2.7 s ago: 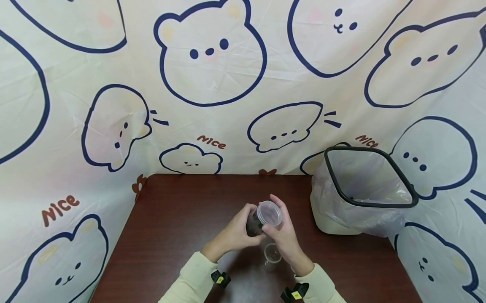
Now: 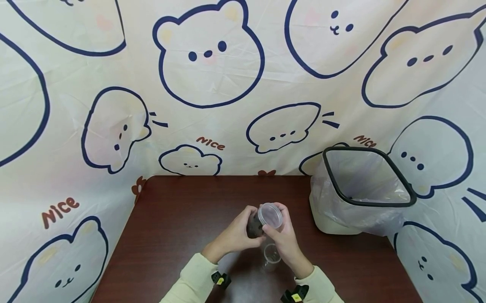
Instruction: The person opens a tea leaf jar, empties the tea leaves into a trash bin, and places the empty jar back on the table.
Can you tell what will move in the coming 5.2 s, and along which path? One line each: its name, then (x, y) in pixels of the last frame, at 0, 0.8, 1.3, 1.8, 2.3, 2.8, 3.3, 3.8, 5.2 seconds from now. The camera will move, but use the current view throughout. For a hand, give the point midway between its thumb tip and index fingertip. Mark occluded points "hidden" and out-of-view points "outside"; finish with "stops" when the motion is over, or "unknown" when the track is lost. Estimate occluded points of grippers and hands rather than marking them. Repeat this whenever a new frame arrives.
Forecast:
translucent round jar lid: (270, 215) (271, 216) (271, 215) (270, 216) (271, 216) (271, 217) (272, 216) (272, 216) (296, 206)
right hand: (262, 215) (261, 215) (262, 214) (261, 214) (261, 216) (262, 215) (262, 216) (263, 215) (289, 203)

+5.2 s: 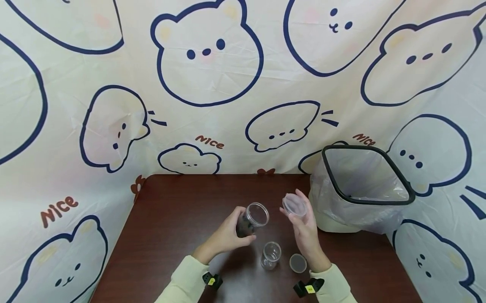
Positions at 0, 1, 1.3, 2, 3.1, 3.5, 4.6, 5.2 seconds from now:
clear plastic tea leaf jar: (251, 221) (242, 222) stops
translucent round jar lid: (295, 205) (298, 209) (295, 213) (293, 226) (292, 234) stops
left hand: (248, 225) (239, 227) stops
right hand: (288, 202) (292, 208) (289, 214) (287, 226) (286, 235) (286, 235) (288, 228) (289, 219)

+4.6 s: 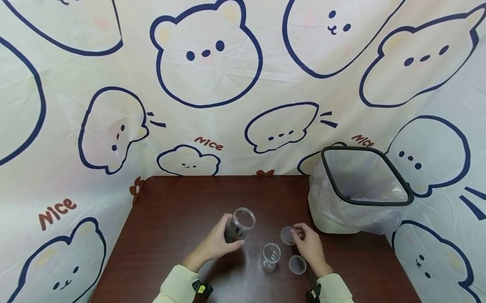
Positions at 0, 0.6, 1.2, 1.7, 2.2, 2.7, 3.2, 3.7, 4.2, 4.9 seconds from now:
clear plastic tea leaf jar: (238, 226) (238, 226) (238, 225) (238, 225) (237, 225) (237, 224) (236, 224) (236, 224) (236, 221) (247, 202)
left hand: (236, 231) (235, 231) (235, 231) (235, 231) (234, 231) (234, 230) (233, 230) (233, 230) (233, 226) (243, 207)
right hand: (287, 229) (289, 220) (315, 206) (346, 196) (364, 194) (389, 193) (399, 192) (407, 194) (404, 197) (400, 196)

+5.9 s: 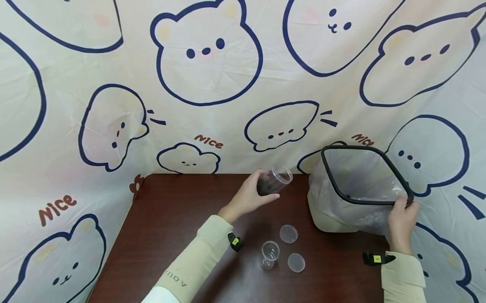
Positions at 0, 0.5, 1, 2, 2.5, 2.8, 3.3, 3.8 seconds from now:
clear plastic tea leaf jar: (274, 180) (291, 175) (304, 171) (331, 163) (335, 165) (337, 167) (340, 168) (341, 170)
left hand: (269, 184) (284, 179) (296, 174) (320, 165) (323, 165) (325, 165) (327, 165) (331, 167)

